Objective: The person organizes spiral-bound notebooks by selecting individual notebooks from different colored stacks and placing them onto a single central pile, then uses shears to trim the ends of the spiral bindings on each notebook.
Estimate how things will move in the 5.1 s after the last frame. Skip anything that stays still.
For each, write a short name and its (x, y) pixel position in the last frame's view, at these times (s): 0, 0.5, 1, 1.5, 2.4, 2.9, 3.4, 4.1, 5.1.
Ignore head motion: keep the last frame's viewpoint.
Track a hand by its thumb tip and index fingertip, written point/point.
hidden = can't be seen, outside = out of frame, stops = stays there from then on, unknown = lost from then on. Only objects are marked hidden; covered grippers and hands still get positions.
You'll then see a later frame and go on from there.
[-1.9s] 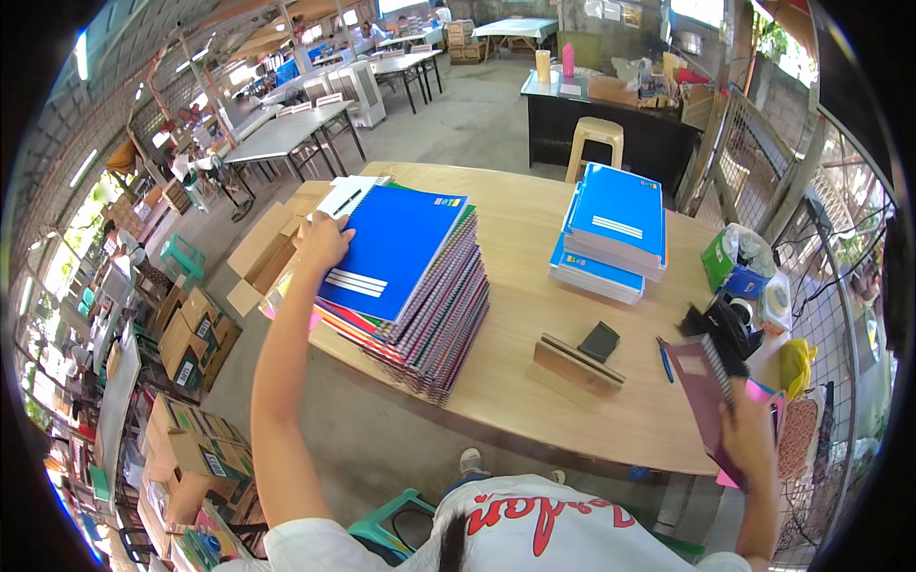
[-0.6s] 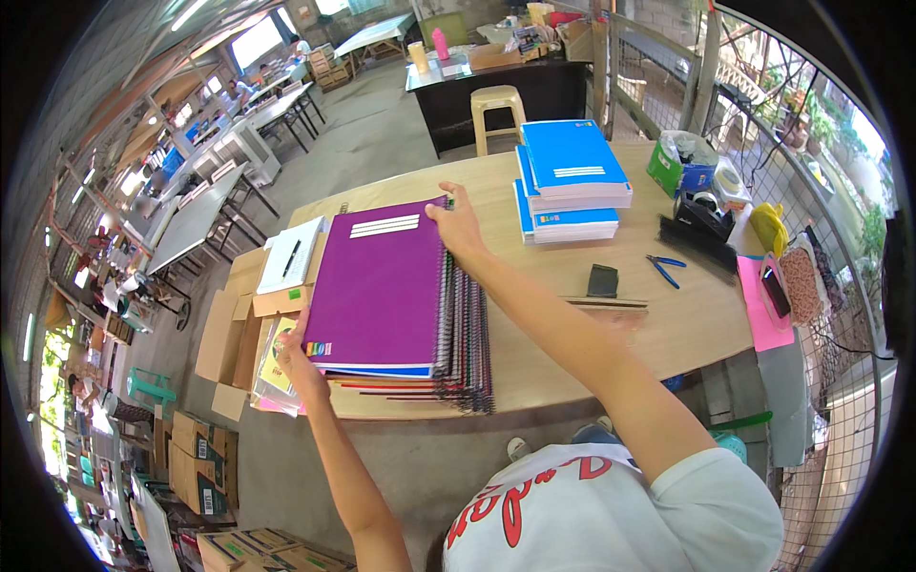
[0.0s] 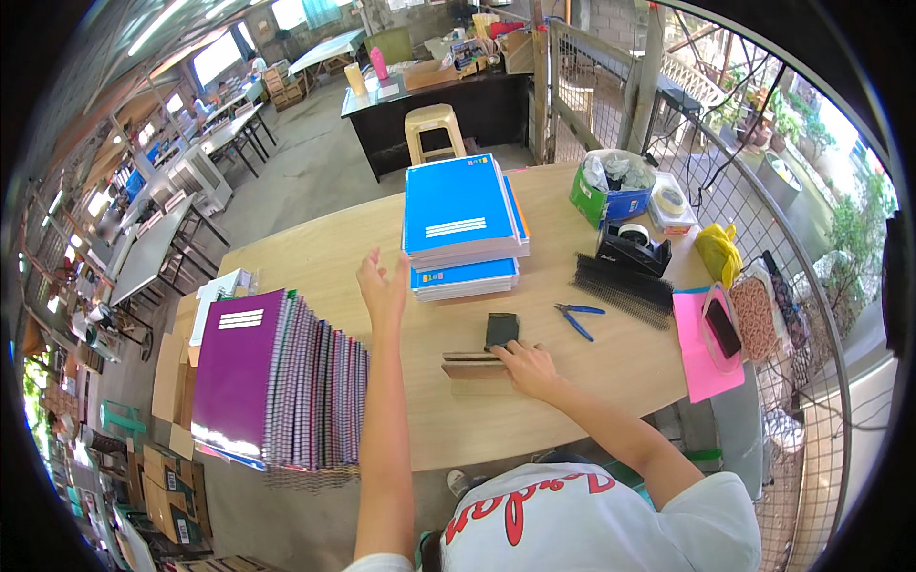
light blue notebook: (455, 204) (449, 211) (453, 207) (461, 177) (431, 335) (499, 357) (494, 347) (495, 343) (494, 351)
wooden slotted stand: (479, 363) (499, 354) stops
left hand: (404, 259)/(381, 252) (410, 237)/(402, 240) (398, 228)/(390, 219) (411, 165)/(398, 132) (405, 345)/(393, 335) (466, 388)/(453, 355) (547, 354)/(544, 325) (573, 331)/(562, 319) (559, 344)/(559, 340)
right hand: (511, 373)/(500, 352) (516, 377)/(503, 350) (524, 267)/(523, 228) (532, 165)/(537, 140) (483, 344)/(487, 338) (534, 379)/(535, 356) (587, 320)/(587, 306) (618, 287)/(619, 279) (582, 339)/(578, 333)

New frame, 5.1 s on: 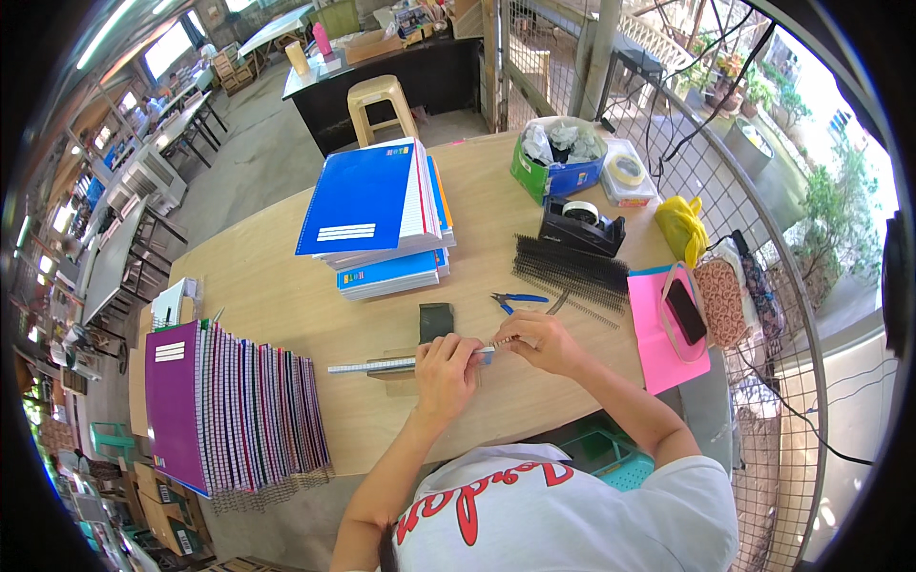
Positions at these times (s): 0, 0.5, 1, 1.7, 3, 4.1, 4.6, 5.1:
dark green rubber pad: (435, 320) (435, 320) (435, 320) (435, 320) (530, 314) (490, 330) (473, 350) (461, 330)
black spiral coil: (544, 317) (541, 337) (542, 343) (507, 344) (561, 371) (544, 359) (519, 360) (500, 353)
left hand: (480, 353)/(478, 349) (480, 348)/(479, 344) (477, 389)/(486, 384) (482, 352)/(482, 346) (489, 371)/(485, 360) (479, 370)/(455, 338) (444, 368)/(423, 352) (444, 367)/(417, 350)
right hand: (508, 344)/(503, 338) (507, 347)/(504, 339) (510, 380)/(506, 375) (508, 354)/(504, 337) (521, 330)/(502, 323) (499, 346)/(486, 336) (483, 352)/(471, 343) (464, 338)/(448, 334)

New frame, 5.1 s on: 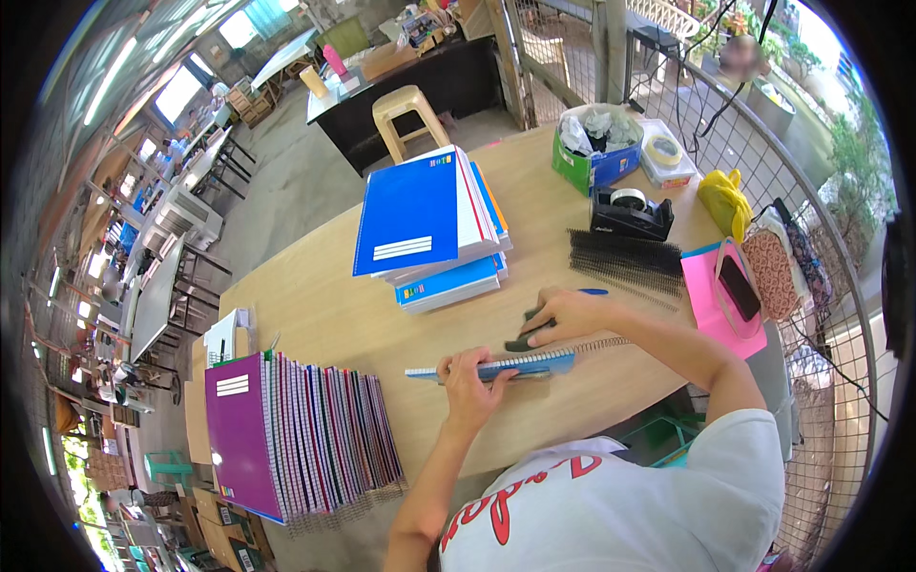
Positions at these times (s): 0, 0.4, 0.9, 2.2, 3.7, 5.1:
light blue notebook: (490, 370) (496, 373) (506, 372) (500, 374) (522, 377) (525, 367)
dark green rubber pad: (530, 333) (518, 340) (494, 343) (442, 361) (463, 373) hidden
blue-handled cutters: (590, 292) (590, 292) (590, 292) (590, 292) (590, 292) (426, 351)
black spiral coil: (570, 352) (548, 363) (535, 366) (515, 369) (535, 374) (534, 356)
left hand: (515, 372)/(488, 357) (474, 372)/(448, 367) (476, 377)/(446, 371) (443, 378)/(417, 368) (450, 387)/(428, 375) (453, 378)/(444, 372)
right hand: (533, 341)/(516, 338) (525, 355)/(521, 333) (496, 344)/(488, 345) (448, 357)/(451, 357) (467, 367)/(470, 367) (449, 359)/(431, 359)

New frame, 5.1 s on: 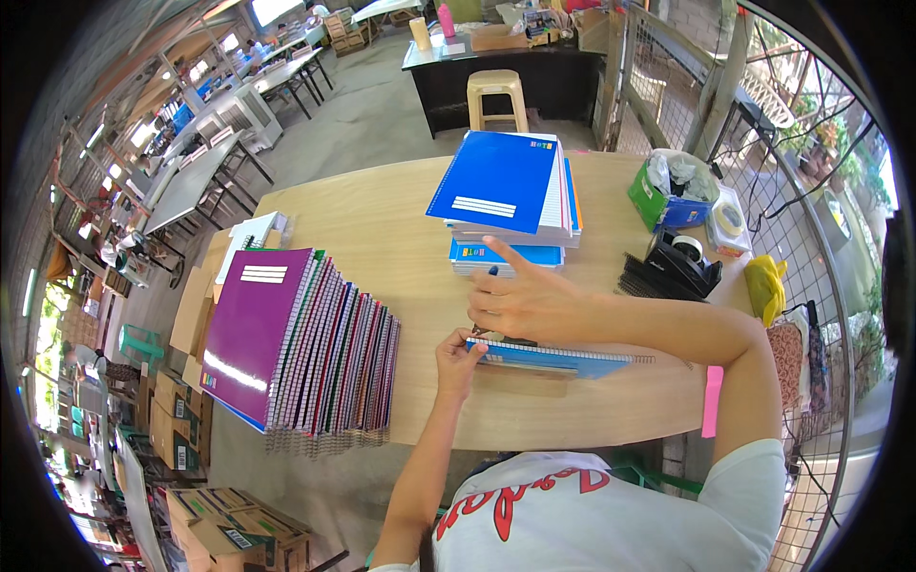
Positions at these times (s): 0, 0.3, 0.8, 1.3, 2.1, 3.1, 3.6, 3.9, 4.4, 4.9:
light blue notebook: (551, 360) (551, 360) (555, 356) (544, 374) (262, 334) (251, 332) stops
dark blue notebook: (497, 180) (497, 180) (497, 180) (497, 180) (497, 180) (497, 180) (498, 178) (491, 176) (486, 215) (450, 342)
blue-handled cutters: (487, 303) (484, 330) (554, 319) (673, 233) (543, 313) (613, 341) stops
black spiral coil: (561, 353) (561, 353) (553, 341) (560, 385) (298, 343) (289, 341) stops
left hand: (486, 344)/(478, 336) (489, 345)/(479, 340) (525, 357)/(510, 320) (539, 395)/(545, 371) (210, 322)/(211, 310) (533, 235)/(546, 204) (530, 231)/(544, 204) (507, 200)/(519, 182) (447, 266)/(442, 242) (412, 346)/(405, 334)
right hand: (502, 320)/(487, 313) (506, 342)/(501, 328) (554, 343)/(548, 307) (639, 253)/(648, 222) (534, 328)/(543, 302) (580, 289)/(587, 270) (581, 241)/(589, 229) (598, 177)/(568, 200) (535, 181)/(535, 174) (533, 348)/(531, 332)

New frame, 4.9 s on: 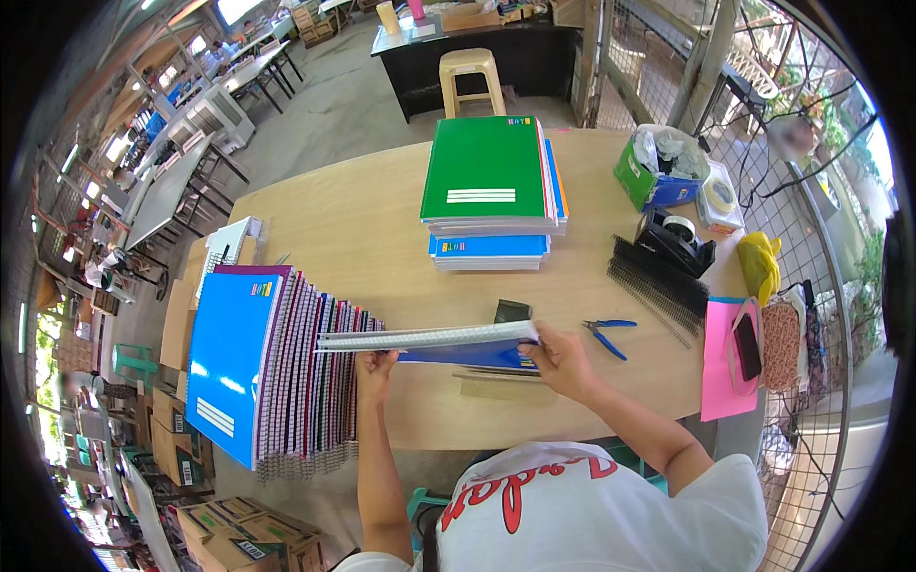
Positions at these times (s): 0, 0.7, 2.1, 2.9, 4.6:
dark blue notebook: (437, 343) (465, 337) (503, 357) (502, 370) (507, 364)
black spiral coil: hidden hidden hidden (649, 338) (627, 366)
left hand: (397, 351)/(389, 339) (425, 349)/(414, 330) (591, 349)/(576, 333) (573, 380)/(582, 375) (582, 371)/(585, 364)
right hand: (523, 349)/(520, 333) (550, 345)/(541, 329) (627, 300)/(637, 291) (610, 362)/(603, 354) (601, 373)/(599, 361)

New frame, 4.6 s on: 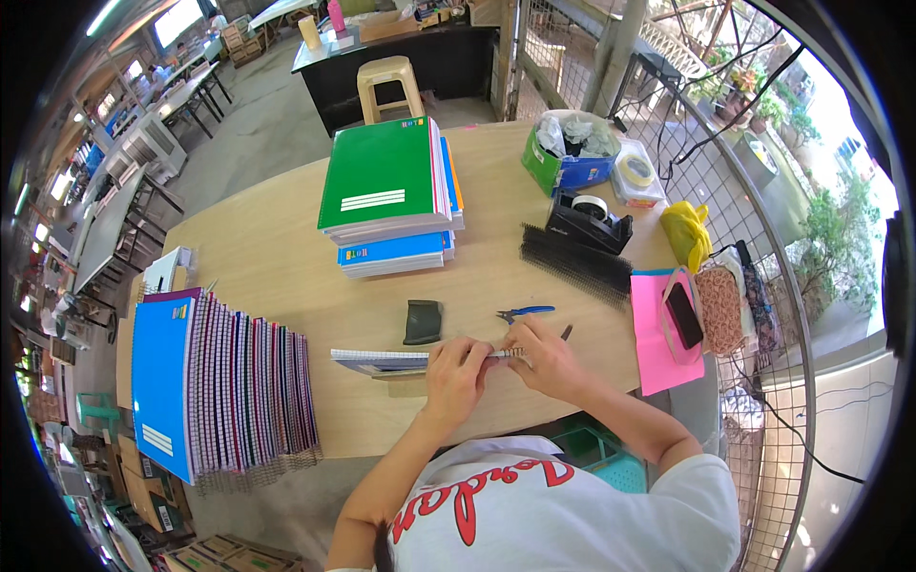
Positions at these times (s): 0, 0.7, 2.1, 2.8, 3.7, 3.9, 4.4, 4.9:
dark green rubber pad: (422, 322) (420, 321) (504, 341) (502, 336) (532, 344) (527, 350) (502, 380) (491, 351)
black spiral coil: (537, 350) (545, 387) (553, 379) (552, 368) (563, 385) (563, 385) (539, 384) (519, 384)
left hand: (489, 360)/(489, 353) (513, 390)/(506, 381) (491, 389)/(475, 357) (486, 388)/(489, 371) (494, 390)/(493, 373) (454, 380)/(457, 373) (446, 387)/(450, 381) (445, 385)/(440, 376)
right hand: (510, 360)/(505, 348) (435, 342)/(413, 322) (511, 381)/(488, 365) (513, 359)/(491, 337) (533, 365)/(515, 337) (533, 366)/(510, 341) (523, 387)/(491, 375) (496, 381)/(473, 361)

